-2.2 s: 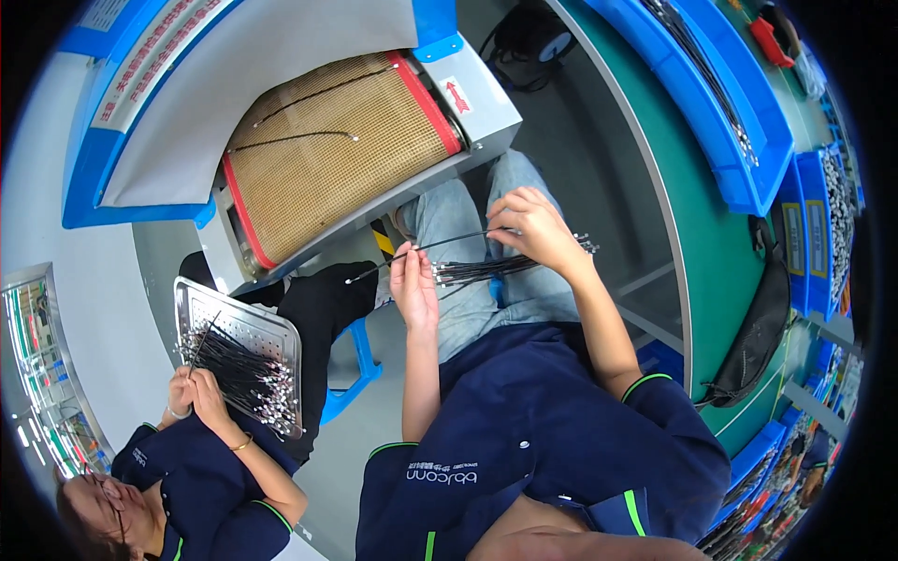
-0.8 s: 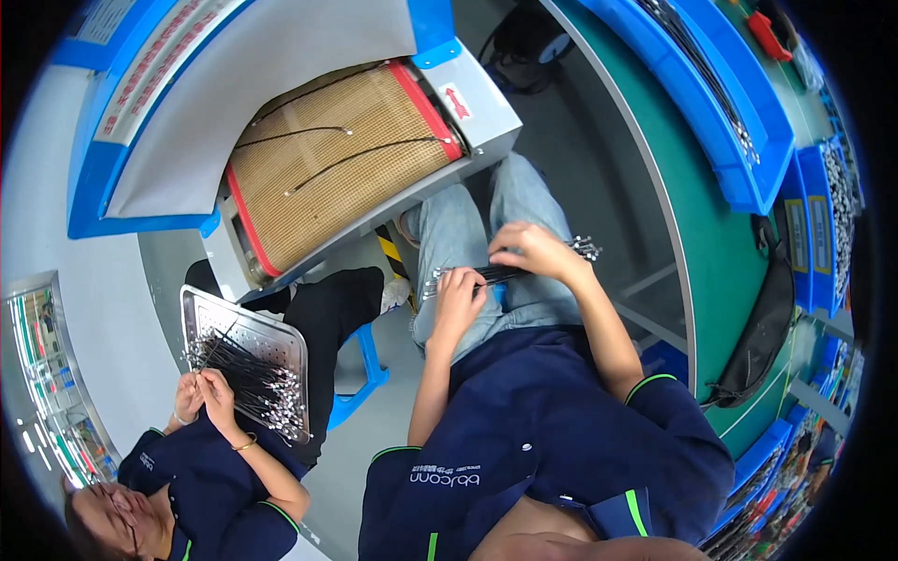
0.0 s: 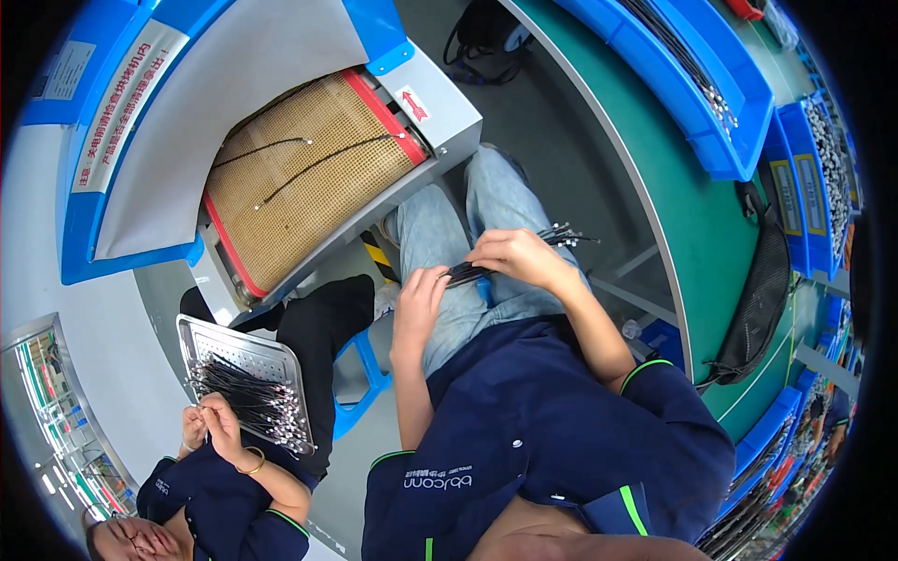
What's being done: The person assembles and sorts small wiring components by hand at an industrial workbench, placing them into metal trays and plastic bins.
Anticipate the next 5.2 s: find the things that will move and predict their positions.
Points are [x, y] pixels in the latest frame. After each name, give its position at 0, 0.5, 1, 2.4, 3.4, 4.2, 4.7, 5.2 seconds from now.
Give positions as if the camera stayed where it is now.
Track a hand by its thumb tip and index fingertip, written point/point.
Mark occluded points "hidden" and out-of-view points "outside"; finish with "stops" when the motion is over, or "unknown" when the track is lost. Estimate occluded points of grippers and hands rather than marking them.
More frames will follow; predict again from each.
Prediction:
black cable with metal ends: [508, 252] [507, 257] [506, 258] [482, 252] [436, 252] [436, 255] [436, 259] [433, 253]
left hand: [446, 278]/[444, 270] [453, 280]/[451, 271] [455, 275]/[453, 267] [448, 258]/[445, 243] unknown
right hand: [479, 267]/[471, 260] [469, 279]/[464, 271] [474, 275]/[469, 266] [462, 257]/[460, 248] [497, 235]/[497, 228] [502, 244]/[506, 238] [505, 256]/[510, 251] [479, 256]/[477, 235]

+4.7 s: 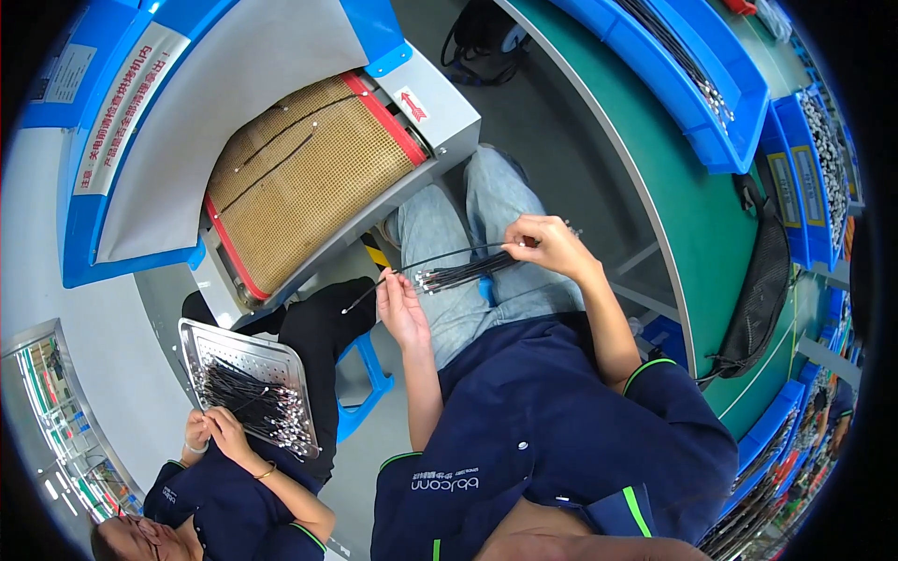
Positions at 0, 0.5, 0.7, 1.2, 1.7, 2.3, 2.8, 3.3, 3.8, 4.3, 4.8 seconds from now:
black cable with metal ends: [438, 257] [432, 250] [408, 245] [296, 177] [283, 176] [299, 146] stops
black cable with metal ends: hidden hidden hidden hidden hidden hidden hidden [435, 256] [414, 270] [431, 268] [453, 256]
left hand: [387, 277]/[387, 265] [376, 270]/[376, 258] [349, 276]/[353, 261] outside [177, 537]/[191, 531] [190, 518]/[206, 503] [333, 296]/[323, 282] [386, 287]/[388, 281] [380, 294]/[374, 287] [386, 294]/[380, 288] [399, 283]/[395, 279]
right hand: [505, 246]/[510, 242] [479, 246]/[477, 225] [442, 238]/[446, 229] [302, 183]/[303, 176] [271, 190]/[271, 180] [404, 279]/[401, 269] [424, 267]/[427, 260] [407, 275]/[402, 267] [388, 285]/[383, 279] [404, 285]/[402, 279] [433, 269]/[431, 263]

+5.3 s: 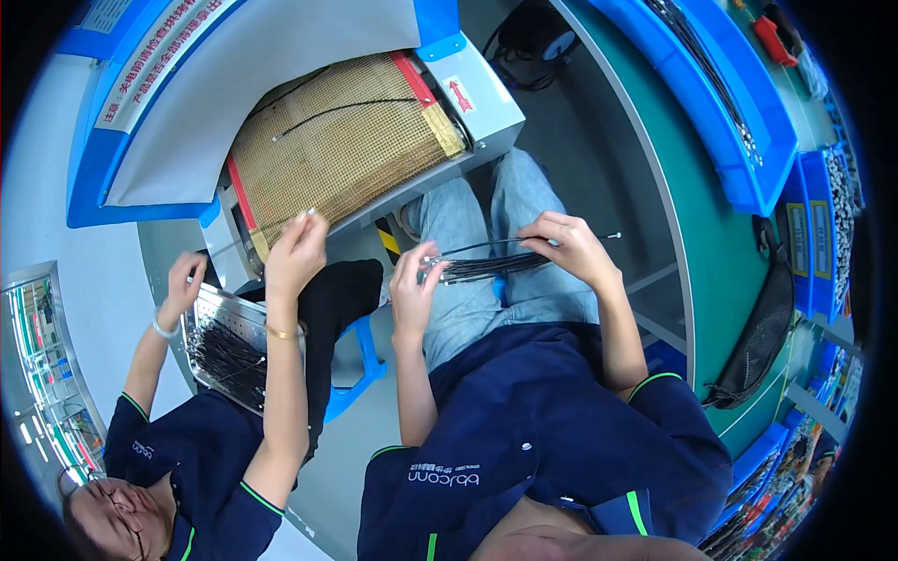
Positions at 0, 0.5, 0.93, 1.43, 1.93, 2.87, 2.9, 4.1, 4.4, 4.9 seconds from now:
black cable with metal ends: [516, 240] [499, 248] [472, 243] [468, 246] [465, 248] [406, 222] [400, 216] [358, 127] stops
left hand: [442, 259]/[431, 243] [481, 248]/[484, 237] [444, 249]/[447, 240] [436, 254]/[438, 245] [432, 256]/[436, 247] [389, 261]/[386, 246] [394, 262]/[391, 248] [431, 285]/[432, 275] [448, 267]/[448, 260] [455, 268]/[455, 256]
right hand: [527, 243]/[522, 234] [512, 250]/[512, 243] [551, 232]/[551, 227] [556, 233]/[556, 228] [556, 239]/[556, 232] [451, 219]/[453, 212] [440, 214]/[442, 206] [429, 224]/[428, 211] [525, 271]/[526, 265] [542, 265]/[537, 261]

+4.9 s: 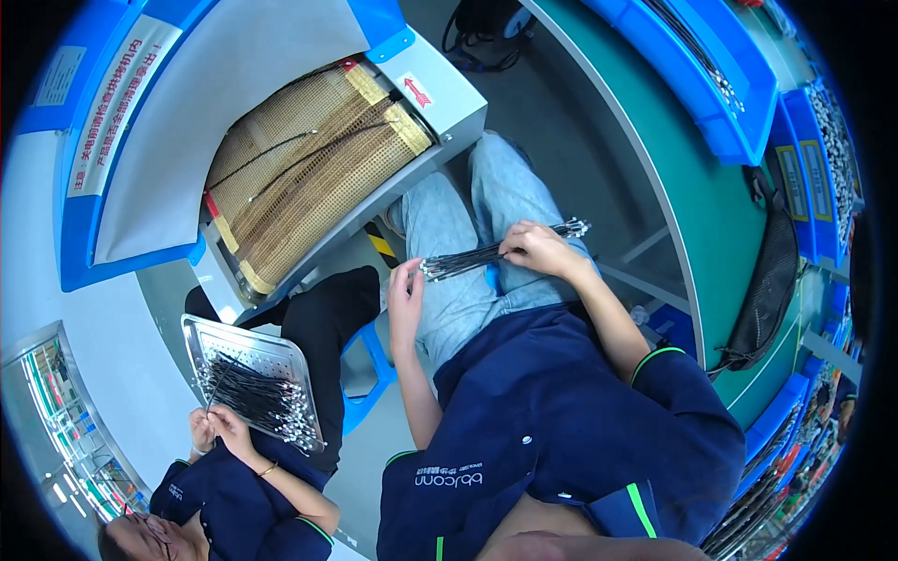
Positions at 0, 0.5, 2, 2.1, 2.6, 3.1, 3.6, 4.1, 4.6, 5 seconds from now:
black cable with metal ends: hidden [540, 241] [527, 242] [527, 241] [531, 230] [509, 240] [471, 233] [465, 236] stops
left hand: [419, 270]/[417, 258] [451, 273]/[451, 264] [472, 268]/[472, 262] [472, 268]/[471, 261] [451, 258]/[445, 248] [481, 249]/[479, 235] [419, 254]/[419, 245] stops
right hand: [511, 254]/[505, 250] [497, 266]/[486, 251] [502, 259]/[496, 252] [502, 258]/[496, 251] [529, 236]/[523, 226] [506, 246]/[506, 238] [536, 221]/[534, 214] [531, 220]/[532, 216] [533, 226]/[536, 221] [533, 227]/[536, 222]

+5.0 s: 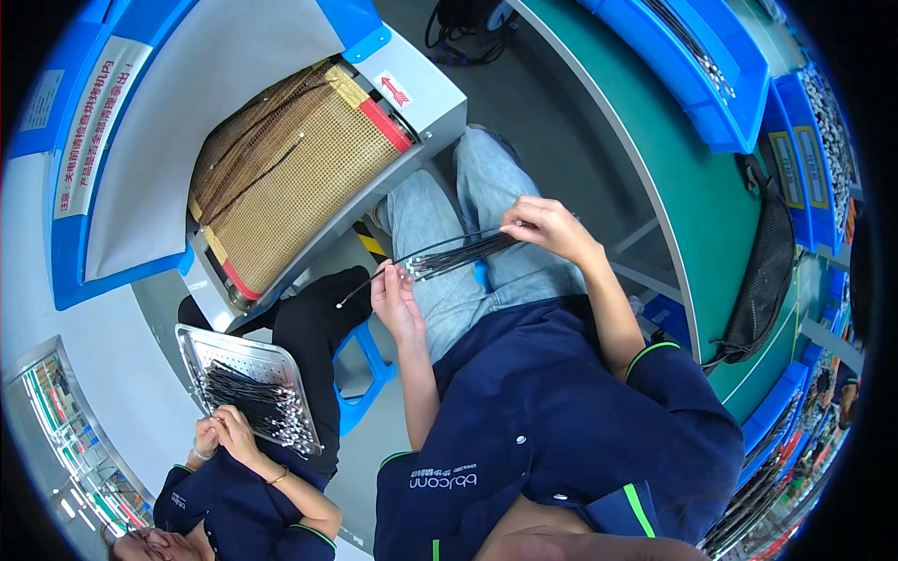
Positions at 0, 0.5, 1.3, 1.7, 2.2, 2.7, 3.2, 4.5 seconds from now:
black cable with metal ends: [431, 245] [429, 250] [423, 253] [418, 250] [350, 231] [254, 180] [277, 143] [277, 143]
left hand: [386, 267]/[386, 258] [379, 274]/[380, 264] [376, 276]/[377, 266] [367, 277]/[368, 266] [348, 277]/[343, 264] [384, 303]/[380, 290] [383, 304]/[385, 296] [428, 296]/[425, 285]
right hand: [505, 230]/[508, 224] [508, 236]/[509, 227] [502, 239]/[503, 230] [477, 250]/[479, 225] [364, 236]/[366, 223] [258, 178]/[260, 168] [279, 202]/[274, 190] [438, 290]/[434, 282]

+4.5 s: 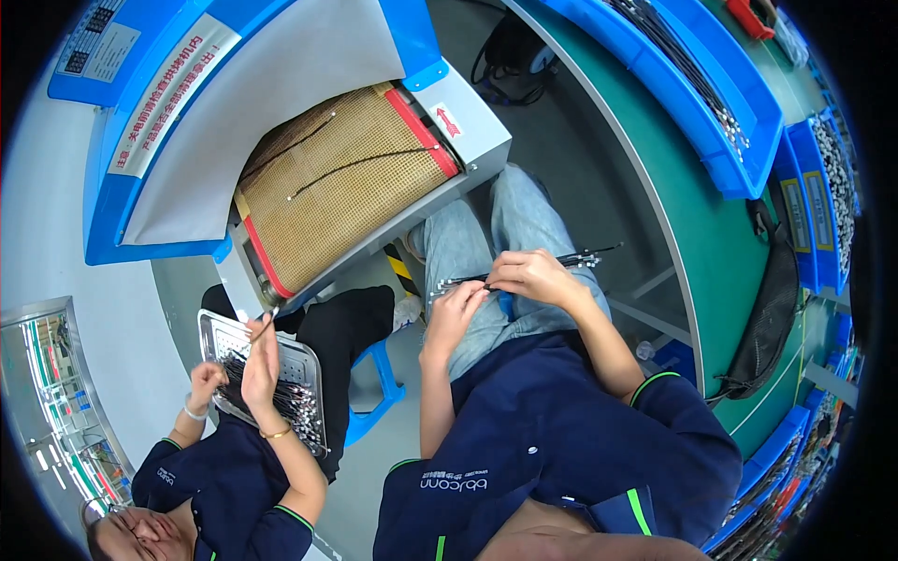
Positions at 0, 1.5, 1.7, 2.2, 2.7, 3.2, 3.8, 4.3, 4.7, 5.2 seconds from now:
black cable with metal ends: [530, 266] [524, 273] [533, 268] [522, 254] [506, 257] [479, 256] [470, 256] [468, 257] [461, 261] [430, 269]
left hand: [485, 292]/[482, 284] [487, 285]/[486, 280] [489, 283]/[488, 278] [459, 282]/[457, 277] [470, 272]/[464, 262] [442, 270]/[441, 261] [427, 275]/[427, 266] [428, 275]/[428, 267] [422, 277]/[422, 269] [396, 285]/[394, 273]
right hand: [495, 285]/[493, 279] [501, 285]/[502, 278] [509, 279]/[509, 272] [531, 257]/[525, 249] [509, 260]/[508, 252] [532, 248]/[534, 242] [534, 246]/[537, 241] [532, 247]/[534, 241] [535, 254]/[533, 234] [493, 263]/[489, 253]

